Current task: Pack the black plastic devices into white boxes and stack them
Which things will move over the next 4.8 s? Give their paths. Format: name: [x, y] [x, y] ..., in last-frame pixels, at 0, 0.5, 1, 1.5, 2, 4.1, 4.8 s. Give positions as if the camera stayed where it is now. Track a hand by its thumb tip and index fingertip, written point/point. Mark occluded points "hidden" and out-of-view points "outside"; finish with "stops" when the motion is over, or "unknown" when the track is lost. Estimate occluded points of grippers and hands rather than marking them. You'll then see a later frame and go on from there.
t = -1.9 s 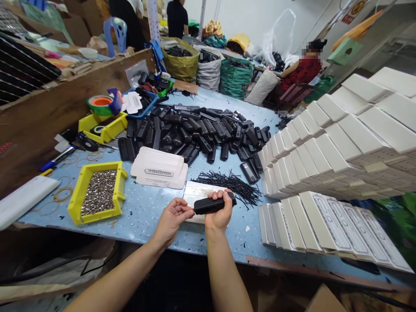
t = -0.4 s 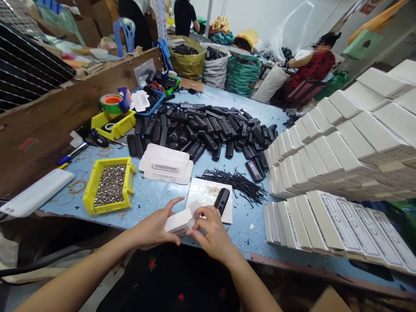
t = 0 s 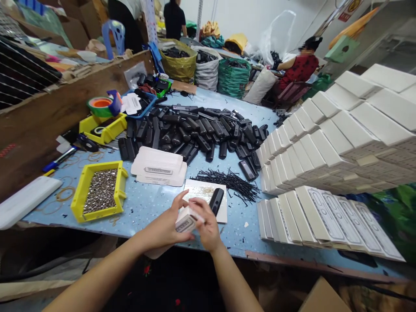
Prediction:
black plastic device: [216, 201] [215, 203] [207, 211] hidden hidden hidden hidden
black plastic device: [247, 170] [247, 170] [247, 170] [247, 170] [247, 170] [247, 166] [215, 202]
white cardboard box: [182, 225] [166, 224] [182, 210] [185, 208] [181, 212] [381, 225] [381, 225]
left hand: [191, 234]/[189, 195] [176, 212]/[172, 191] [173, 205]/[175, 203] [188, 220]/[185, 199] [183, 220]/[183, 202] [146, 204]/[144, 203] [195, 206]/[193, 204]
right hand: [195, 217]/[186, 204] [211, 216]/[198, 205] [194, 221]/[210, 206] [232, 191]/[233, 186] [191, 207]/[190, 202] [244, 169]/[246, 164] [225, 192]/[221, 190]

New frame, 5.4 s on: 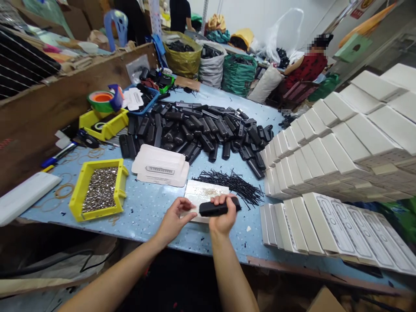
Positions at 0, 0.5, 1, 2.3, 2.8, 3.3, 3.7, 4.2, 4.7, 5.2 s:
black plastic device: [218, 207] [212, 204] [215, 199] [202, 209] [200, 202] [176, 207] [179, 203] hidden hidden hidden
white cardboard box: [160, 164] [158, 163] [178, 225] [166, 206] [167, 206] [171, 212] [177, 206] [183, 210] stops
thin black cord: hidden hidden hidden hidden hidden hidden [213, 173] [201, 202] hidden hidden
left hand: [192, 207]/[186, 200] [159, 180]/[162, 171] [182, 242]/[188, 211] [156, 196]/[159, 193] [158, 197]/[165, 196] [174, 222]/[166, 200] [183, 217]/[176, 202] [183, 221]/[181, 192] [183, 219]/[185, 195] [186, 219]/[178, 187]
right hand: [227, 201]/[224, 202] [214, 192]/[223, 185] [183, 226]/[184, 218] [210, 211]/[204, 196] [206, 209]/[211, 193] [192, 193]/[190, 184] [213, 174]/[211, 174] [200, 201]/[200, 193] [189, 205]/[189, 201] [185, 206]/[178, 199]

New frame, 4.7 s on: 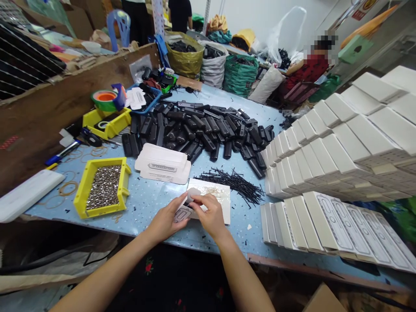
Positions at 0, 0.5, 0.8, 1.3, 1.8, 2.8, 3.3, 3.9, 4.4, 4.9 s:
black plastic device: [214, 153] [214, 153] [214, 153] [214, 153] [218, 155] [219, 204] stops
white cardboard box: [185, 209] [184, 209] [183, 218] [349, 220] [356, 224] stops
white cardboard box: [162, 161] [162, 161] [162, 161] [162, 161] [162, 161] [162, 161] [162, 162] [176, 223] [186, 226] [184, 218]
left hand: [186, 217]/[187, 193] [188, 217]/[181, 186] [184, 207]/[178, 185] [123, 165]/[117, 154] [111, 177]/[111, 180] [201, 210]/[193, 209] [160, 178]/[165, 168] [187, 224]/[194, 215] [191, 235]/[195, 207] [195, 224]/[192, 185]
right hand: [192, 203]/[191, 199] [188, 204]/[181, 197] [173, 235]/[194, 196] [343, 214]/[357, 204] [219, 158]/[225, 154] [235, 194]/[229, 197] [223, 188]/[225, 189] [187, 212]/[186, 197] [199, 211]/[191, 198] [195, 211]/[187, 199]

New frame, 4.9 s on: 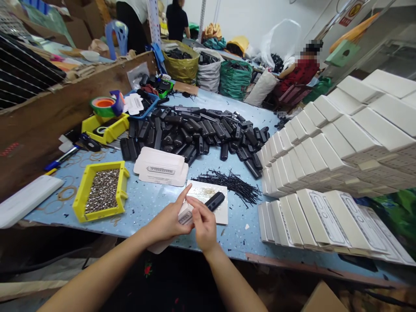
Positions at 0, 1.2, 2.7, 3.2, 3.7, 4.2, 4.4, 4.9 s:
black plastic device: [214, 202] [165, 204] hidden hidden hidden hidden hidden hidden
black plastic device: [252, 170] [252, 170] [252, 170] [252, 170] [242, 164] [216, 200] stops
white cardboard box: [181, 218] [166, 206] [305, 220] [379, 229] stops
left hand: [192, 224]/[189, 186] [173, 213]/[167, 195] unknown
right hand: [192, 211]/[184, 200] [208, 166]/[208, 168] [289, 235]/[311, 215] [257, 174]/[258, 170] [237, 169]/[238, 167] [223, 192]/[222, 191] [223, 190]/[220, 190] [210, 192]/[211, 192]

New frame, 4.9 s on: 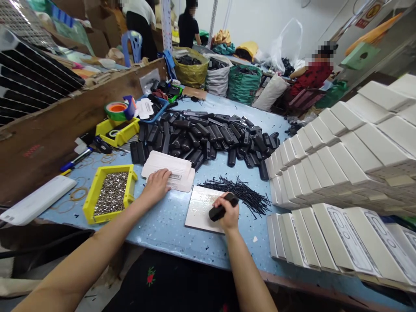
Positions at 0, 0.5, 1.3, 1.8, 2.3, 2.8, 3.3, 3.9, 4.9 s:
black plastic device: [222, 208] [219, 212] [222, 212] [222, 212] [222, 212] [206, 220] [176, 213] [181, 213] hidden
white cardboard box: [167, 169] [165, 173] [176, 236] [184, 242] [179, 234] [177, 215] [175, 214] [181, 215] [185, 217]
left hand: [168, 186]/[171, 174] [164, 187]/[168, 175] [187, 231]/[193, 223] [188, 249]/[195, 224] [190, 234]/[186, 199] [170, 207]/[177, 206] [181, 223]/[174, 203] [186, 225]/[186, 206] [189, 225]/[183, 194]
right hand: [218, 201]/[219, 200] [221, 199]/[224, 195] [189, 224]/[189, 205] [203, 222]/[196, 209] [201, 229]/[193, 213] [199, 226]/[213, 212] [214, 177]/[215, 181] [192, 207]/[191, 198] [188, 217]/[182, 207]

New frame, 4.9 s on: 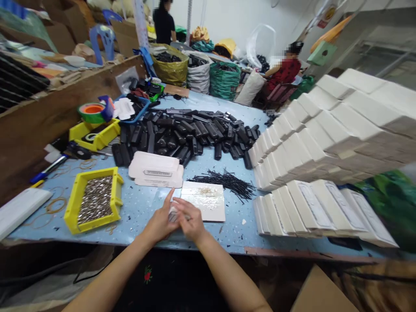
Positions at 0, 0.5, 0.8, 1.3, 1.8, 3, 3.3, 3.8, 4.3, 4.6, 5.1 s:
black plastic device: [218, 151] [218, 151] [218, 151] [219, 155] [218, 203] [210, 205] [204, 205] [208, 200] stops
white cardboard box: [174, 212] [300, 196] [319, 204] stops
white cardboard box: [155, 168] [155, 168] [155, 168] [155, 168] [155, 168] [155, 168] [155, 168] [151, 167] [165, 224] [175, 228] [169, 226]
right hand: [177, 210]/[170, 202] [299, 210]/[312, 190] [249, 179]/[248, 171] [217, 162]/[221, 158] [221, 192]/[216, 190] [216, 195]/[215, 197] [211, 197]/[209, 199] [207, 190]/[218, 181] [177, 227]/[181, 223] [191, 209]/[185, 201] [189, 221]/[178, 206]

